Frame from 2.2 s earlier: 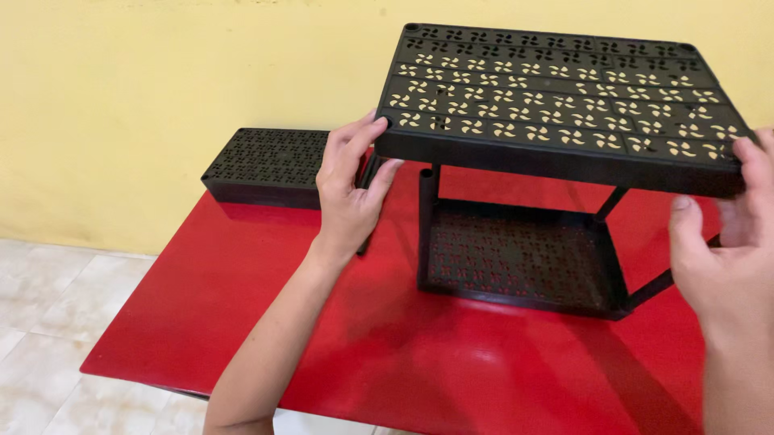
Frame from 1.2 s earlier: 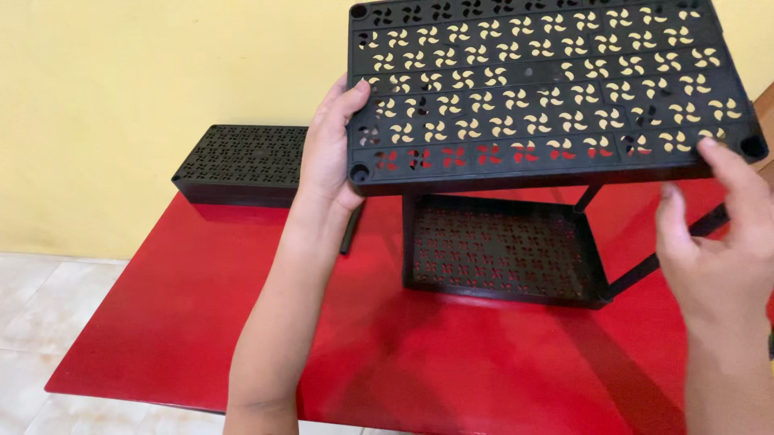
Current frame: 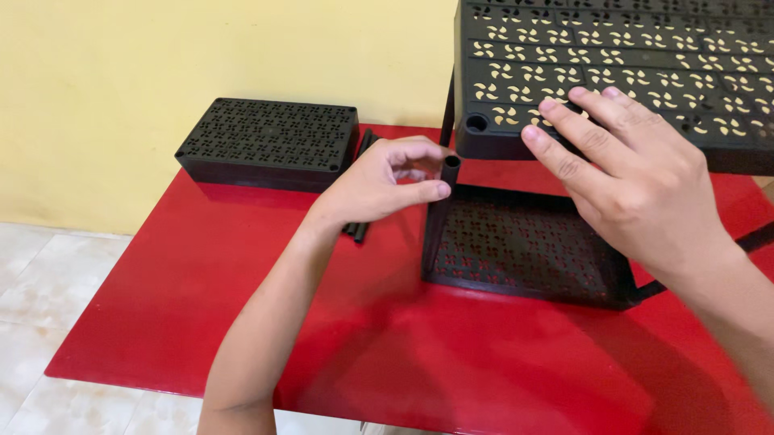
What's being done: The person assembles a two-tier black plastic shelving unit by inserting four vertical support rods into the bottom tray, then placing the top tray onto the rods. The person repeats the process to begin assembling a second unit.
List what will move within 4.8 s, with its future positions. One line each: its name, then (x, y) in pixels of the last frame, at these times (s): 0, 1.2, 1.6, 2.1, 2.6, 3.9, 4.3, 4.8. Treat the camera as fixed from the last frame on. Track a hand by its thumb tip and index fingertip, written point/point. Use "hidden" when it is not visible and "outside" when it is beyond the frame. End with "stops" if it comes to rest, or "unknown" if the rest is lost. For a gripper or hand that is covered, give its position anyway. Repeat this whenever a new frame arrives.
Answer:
black perforated plastic tray: (641, 70) (584, 91) (589, 92) (589, 92) (601, 97) (607, 108) (621, 105) (658, 102)
left hand: (441, 184)/(453, 161) (450, 185)/(449, 163) (457, 203)/(455, 141) (460, 203)/(467, 132) (465, 189)/(469, 129) outside outside outside
right hand: (562, 153)/(532, 130) (546, 166)/(514, 135) (546, 169)/(516, 137) (543, 174)/(510, 140) (536, 174)/(506, 140) outside (773, 214)/outside outside/(751, 170)

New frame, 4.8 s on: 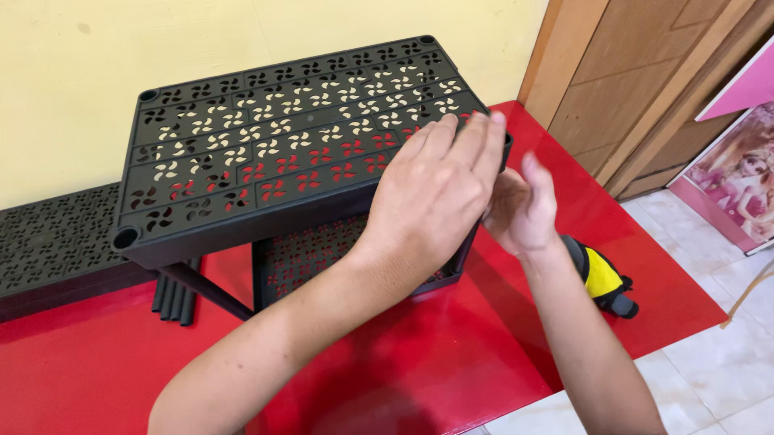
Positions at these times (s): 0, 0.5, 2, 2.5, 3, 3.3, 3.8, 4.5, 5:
black perforated plastic tray: (308, 130) (308, 134) (318, 119) (317, 126) (332, 121) (313, 135) (290, 128) (340, 132) (380, 85)
black plastic tray with four upright rods: (339, 248) (339, 248) (339, 248) (334, 260) (331, 263) (288, 296) (288, 296) (312, 282) (357, 235)
left hand: (474, 176)/(490, 108) (472, 176)/(478, 121) (112, 188)/(192, 215) (123, 190)/(191, 220) (154, 219)/(223, 225) (185, 193)/(261, 208) (205, 191)/(257, 201) (228, 176)/(232, 153) (332, 200)/(331, 174)
right hand: (532, 160)/(464, 149) (520, 135)/(457, 136) (532, 143)/(469, 191) (512, 148)/(472, 186) (358, 235)/(346, 200) (202, 275)/(154, 213) (184, 265)/(147, 215) (320, 253)/(347, 237) (470, 181)/(485, 148)

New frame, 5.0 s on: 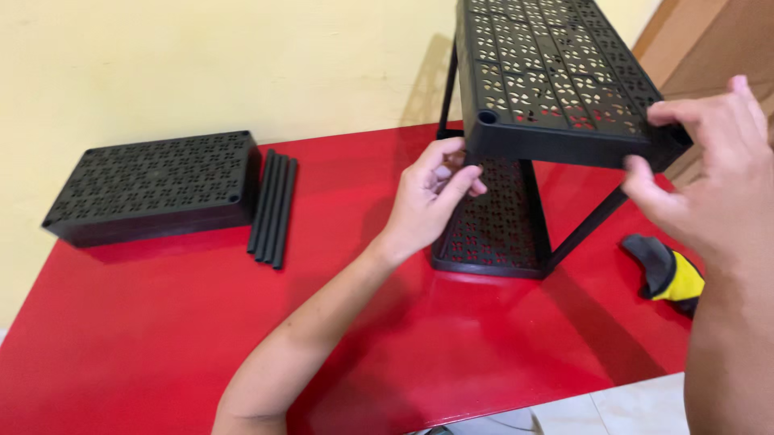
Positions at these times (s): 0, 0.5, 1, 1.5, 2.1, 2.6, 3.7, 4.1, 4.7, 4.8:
black perforated plastic tray: (550, 63) (591, 60) (595, 62) (596, 58) (599, 65) (592, 65) (587, 69) (583, 65) (582, 51) (589, 52)
black plastic tray with four upright rods: (490, 208) (526, 209) (524, 203) (537, 214) (534, 215) (532, 201) (550, 204) (553, 205) (554, 213) (562, 213)
left hand: (473, 172)/(473, 147) (537, 190)/(543, 162) (540, 186)/(536, 166) (560, 170)/(567, 130) (559, 168)/(554, 146) (545, 174)/(548, 125) (536, 178)/(543, 147) (531, 178)/(537, 147) (544, 202)/(546, 153) (553, 208)/(553, 159)
right hand: (628, 159)/(661, 125) (556, 173)/(545, 105) (562, 170)/(548, 108) (549, 174)/(575, 131) (552, 175)/(564, 143) (558, 175)/(580, 119) (621, 169)/(655, 120) (686, 156)/(724, 115) (587, 236)/(644, 185) (549, 245)/(605, 199)

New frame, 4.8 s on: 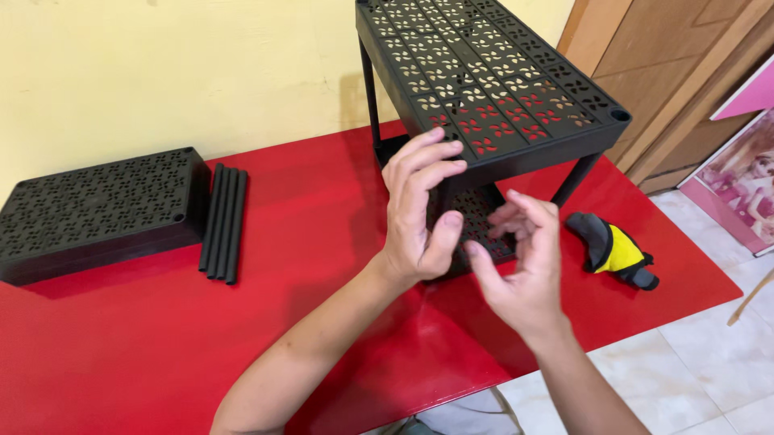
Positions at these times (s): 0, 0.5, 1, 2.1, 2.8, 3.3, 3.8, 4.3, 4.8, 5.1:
black perforated plastic tray: (474, 63) (499, 90) (458, 92) (405, 91) (367, 101) (369, 104) (365, 97) (364, 96) (386, 93) (381, 92)
black plastic tray with four upright rods: (466, 215) (447, 221) (419, 223) (336, 230) (273, 239) stops
left hand: (462, 210)/(458, 164) (404, 191)/(397, 150) (298, 115)/(294, 85) (290, 212)/(299, 192) (303, 219)/(297, 200) (318, 217)/(256, 145) (344, 195)/(289, 162) (348, 192)/(290, 168) (340, 211)/(288, 126) (335, 200)/(284, 142)
right hand: (474, 244)/(514, 197) (513, 217)/(536, 205) (585, 186)/(580, 186) (391, 183)/(384, 145) (332, 192)/(308, 153) (323, 208)/(298, 161) (313, 201)/(292, 162) (315, 198)/(296, 163) (296, 216)/(310, 155) (297, 198)/(303, 159)

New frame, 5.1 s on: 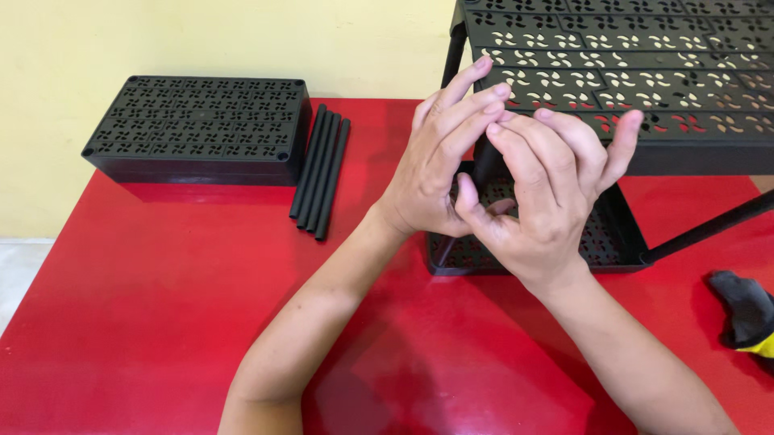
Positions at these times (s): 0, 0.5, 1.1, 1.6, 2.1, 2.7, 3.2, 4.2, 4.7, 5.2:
black perforated plastic tray: (641, 70) (611, 74) (646, 70) (669, 90) (653, 90) (680, 64) (732, 76) (711, 75) (700, 74) (671, 72)
black plastic tray with four upright rods: (532, 224) (532, 224) (539, 226) (542, 241) (532, 248) (578, 246) (568, 264) stops
left hand: (504, 182)/(490, 105) (512, 170)/(486, 115) (517, 171)/(501, 114) (495, 198)/(506, 107) (467, 157)/(451, 54) (559, 204)/(566, 121) (590, 199)/(593, 142) (590, 201)/(597, 142) (606, 208)/(604, 177) (578, 191)/(582, 170)
right hand: (464, 170)/(495, 129) (464, 163)/(485, 134) (466, 175)/(498, 133) (548, 201)/(597, 149) (635, 190)/(697, 177) outside (583, 213)/(598, 169) (588, 240)/(603, 185) (617, 216)/(652, 185) (657, 226)/(692, 180)

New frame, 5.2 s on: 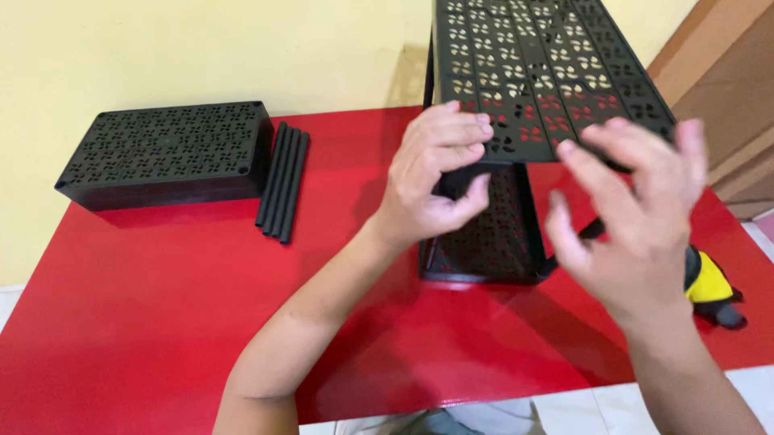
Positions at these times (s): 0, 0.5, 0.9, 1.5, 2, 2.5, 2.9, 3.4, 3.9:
black perforated plastic tray: (536, 60) (559, 75) (560, 80) (558, 78) (542, 81) (485, 95) (483, 97) (492, 87) (514, 80)
black plastic tray with four upright rods: (478, 230) (495, 231) (495, 223) (483, 208) (481, 211) (456, 230) (438, 239) (456, 223) (458, 221)
left hand: (489, 173)/(476, 153) (498, 189)/(471, 147) (489, 171)/(474, 134) (434, 282)/(430, 252) (418, 269)/(412, 245) (467, 333)/(461, 293) (462, 345)/(450, 309) (418, 307)/(415, 293) (366, 263)/(369, 254)
right hand: (560, 197)/(571, 152) (644, 181)/(676, 148) (641, 165)/(687, 128) (572, 260)/(554, 235) (545, 280)/(537, 271) (470, 315)/(459, 288) (547, 200)/(566, 162) (562, 186)/(558, 170) (570, 241)/(570, 232)

